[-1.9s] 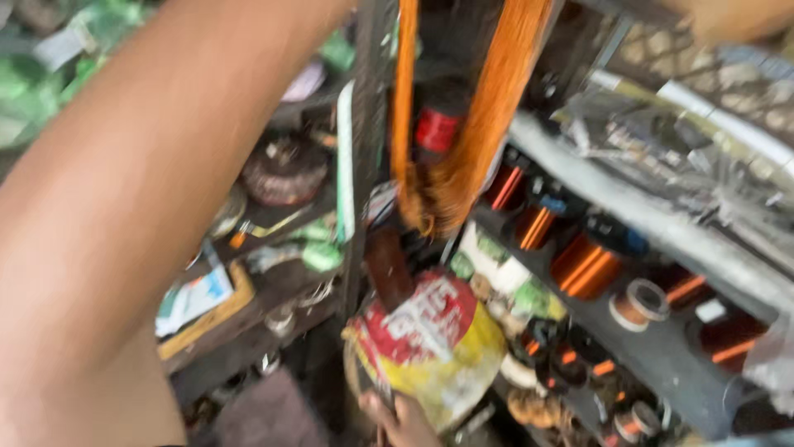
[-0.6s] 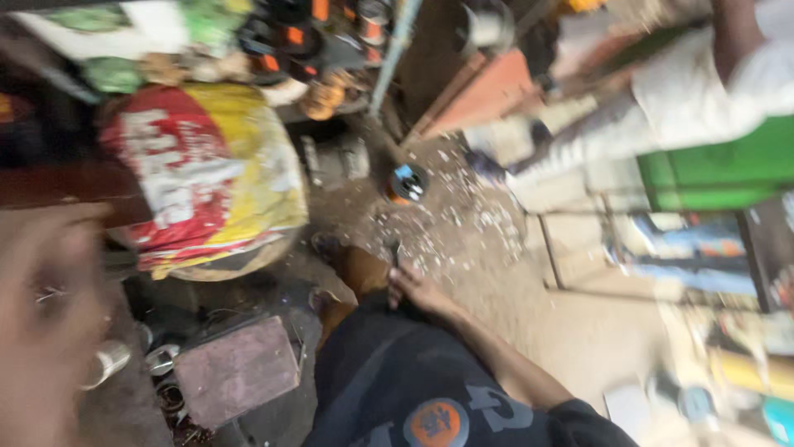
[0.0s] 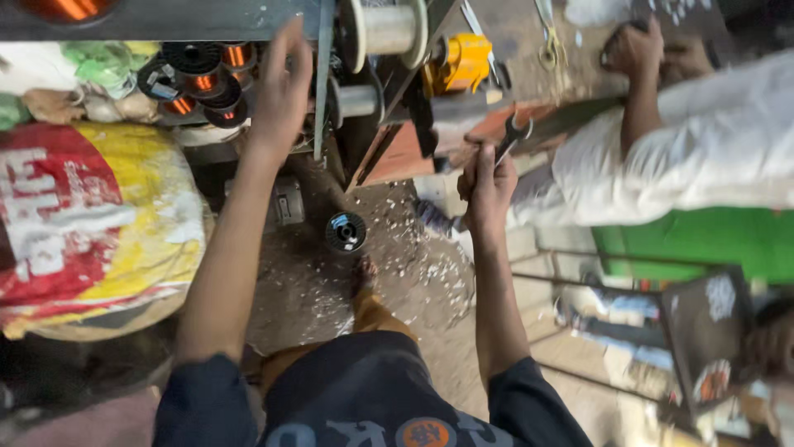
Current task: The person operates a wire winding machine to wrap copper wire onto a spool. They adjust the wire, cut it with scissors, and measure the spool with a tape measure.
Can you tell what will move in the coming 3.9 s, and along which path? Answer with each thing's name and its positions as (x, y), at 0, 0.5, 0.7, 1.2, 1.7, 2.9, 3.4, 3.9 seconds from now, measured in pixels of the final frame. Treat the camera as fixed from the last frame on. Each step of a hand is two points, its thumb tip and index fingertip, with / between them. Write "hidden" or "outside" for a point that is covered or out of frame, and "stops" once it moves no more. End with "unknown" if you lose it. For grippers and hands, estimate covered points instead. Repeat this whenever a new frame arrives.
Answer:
steel open-ended wrench: (509, 140) (435, 110) (424, 126) (438, 197) (430, 188) (438, 175) stops
whitish metal spool: (385, 29) (357, 115) (364, 143) (381, 190) (382, 192) (382, 182) stops
long dark metal winding bar: (416, 68) (390, 74) (392, 73) (399, 77) (401, 75) (403, 60) stops
grey metal spool: (355, 101) (348, 8) outside outside outside hidden hidden outside
left hand: (307, 65)/(308, 39) (344, 98)/(339, 97) (352, 139)/(340, 136) (366, 189)/(353, 184) (367, 191)/(354, 188) (365, 181)/(354, 177) (365, 178)/(355, 175) (366, 171)/(359, 174)
right hand: (486, 150)/(467, 146) (418, 122)/(412, 98) (408, 146)/(403, 134) (434, 203)/(428, 183) (428, 202)/(428, 208) (435, 182)/(425, 188) (431, 171)/(425, 178) (432, 173)/(425, 178)

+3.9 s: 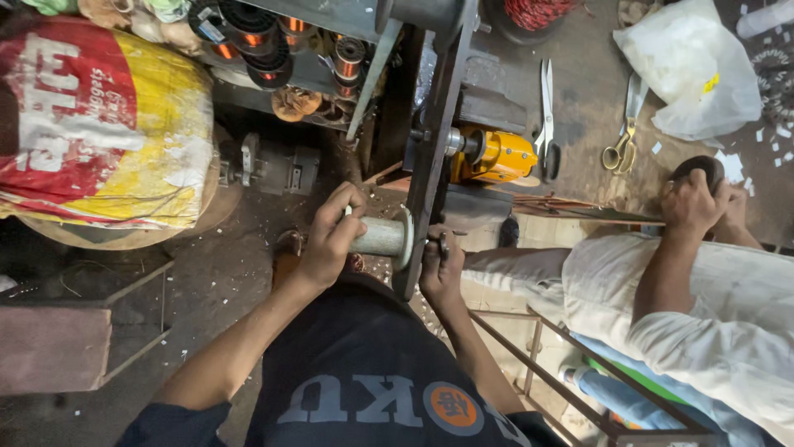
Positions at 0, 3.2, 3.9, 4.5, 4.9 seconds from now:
steel open-ended wrench: (442, 246) (76, 222) outside (180, 222) (249, 259)
green and white measuring tape: hidden hidden (1, 333) (135, 203) (234, 240)
whitish metal spool: (378, 236) hidden hidden (370, 218) (370, 218)
right hand: (431, 243)/(425, 239) (30, 243)/(46, 247) outside (160, 233)/(157, 242) (275, 255)/(294, 259)

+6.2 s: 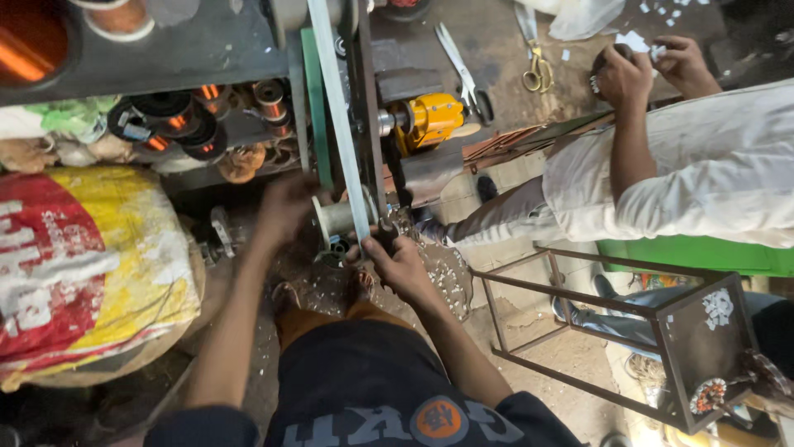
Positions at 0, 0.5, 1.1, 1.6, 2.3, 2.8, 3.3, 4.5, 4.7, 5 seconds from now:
steel open-ended wrench: (386, 233) (402, 222) (371, 227) (353, 235) (353, 202) (417, 225) (417, 224) (434, 234) (437, 236) (415, 219)
green and white measuring tape: (340, 124) (347, 132) (342, 133) (333, 131) (320, 114) (327, 148) (321, 124) (319, 128) (322, 140) (322, 140)
left hand: (319, 197)/(320, 175) (351, 293)/(360, 268) (340, 187)/(338, 160) (334, 183)/(326, 159) (333, 189)/(336, 184) (342, 192)/(349, 201) (338, 181)/(345, 193) (333, 190)/(345, 206) stops
right hand: (366, 240)/(355, 239) (384, 227)/(370, 224) (354, 233)/(349, 229) (361, 247)/(348, 225) (347, 213)/(342, 206) (403, 224)/(395, 224) (402, 222)/(395, 231) (378, 266)/(374, 264) (420, 234)/(409, 225) (400, 219)/(394, 212)

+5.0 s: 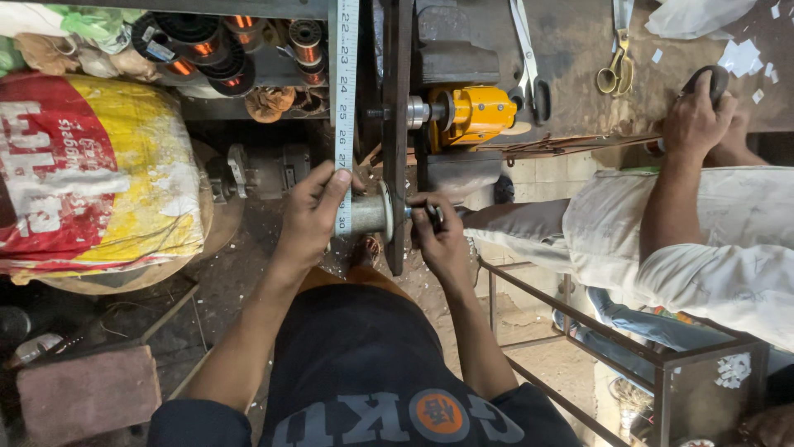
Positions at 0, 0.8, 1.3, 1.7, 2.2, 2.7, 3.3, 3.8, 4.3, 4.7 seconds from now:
steel open-ended wrench: (433, 215) (441, 212) (445, 215) (438, 215) (438, 215) (438, 217) (438, 219) (449, 214) (458, 209) (446, 209)
green and white measuring tape: (346, 112) (357, 116) (358, 107) (355, 105) (357, 108) (358, 101) (357, 112) (358, 123) (364, 122) (366, 114)
left hand: (347, 174)/(358, 192) (353, 172)/(368, 188) (354, 176)/(371, 194) (353, 177)/(368, 192) (354, 178)/(366, 194) (356, 180)/(367, 195) (355, 184)/(364, 202) (361, 175)/(370, 190) (366, 168)/(377, 175) (363, 171)/(371, 182)
right hand: (416, 212)/(412, 202) (429, 213)/(422, 202) (430, 220)/(431, 205) (424, 219)/(423, 208) (424, 214)/(418, 217) (425, 219)/(423, 205) (424, 220)/(423, 205) (437, 217)/(434, 200) (446, 213)/(442, 197) (436, 214)/(434, 200)

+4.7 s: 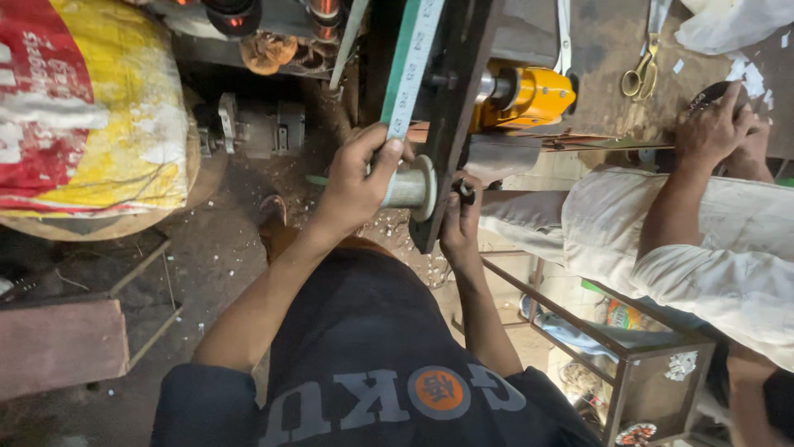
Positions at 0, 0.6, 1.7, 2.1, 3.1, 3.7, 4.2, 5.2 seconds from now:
steel open-ended wrench: (464, 191) (452, 184) (447, 189) (449, 192) (444, 190) (395, 223) (348, 254) (443, 182)
green and white measuring tape: (411, 81) (395, 65) (396, 73) (389, 79) (394, 76) (395, 86) (380, 77) (385, 85)
whitish metal spool: (404, 186) (397, 180) (396, 182) (393, 183) (395, 179) (392, 178) stops
left hand: (400, 142)/(403, 155) (388, 131)/(396, 149) (388, 143)/(392, 158) (382, 145)/(386, 166) (390, 147)/(395, 161) (391, 148)/(396, 154) (389, 150)/(396, 154) (384, 141)/(387, 157)
right hand: (454, 195)/(452, 181) (442, 185)/(441, 171) (436, 184)/(433, 171) (438, 182)/(425, 189) (437, 182)/(423, 187) (359, 188)/(357, 188) (376, 208)/(363, 203) (433, 177)/(428, 162)

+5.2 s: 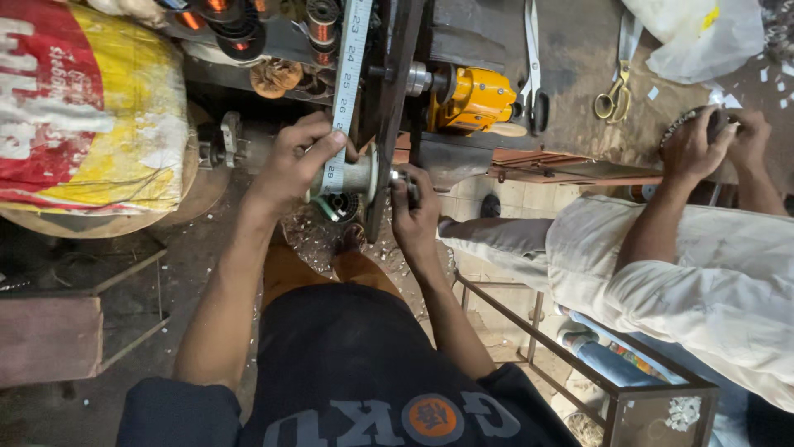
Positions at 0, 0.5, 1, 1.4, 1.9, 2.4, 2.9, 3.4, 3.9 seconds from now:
green and white measuring tape: (346, 87) (346, 91) (346, 80) (350, 80) (347, 76) (346, 79) (341, 100) (338, 104) (339, 95)
left hand: (344, 139)/(350, 157) (344, 139)/(346, 160) (336, 145)/(340, 158) (338, 147)/(337, 163) (335, 146)/(333, 165) (334, 151)/(332, 165) (332, 146)/(334, 167) (333, 145)/(328, 160) (333, 146)/(326, 164)
right hand: (399, 182)/(398, 169) (399, 178)/(399, 174) (395, 188)/(395, 173) (406, 198)/(395, 169) (401, 193)/(398, 173) (407, 199)/(399, 176) (394, 187)/(394, 181) stops

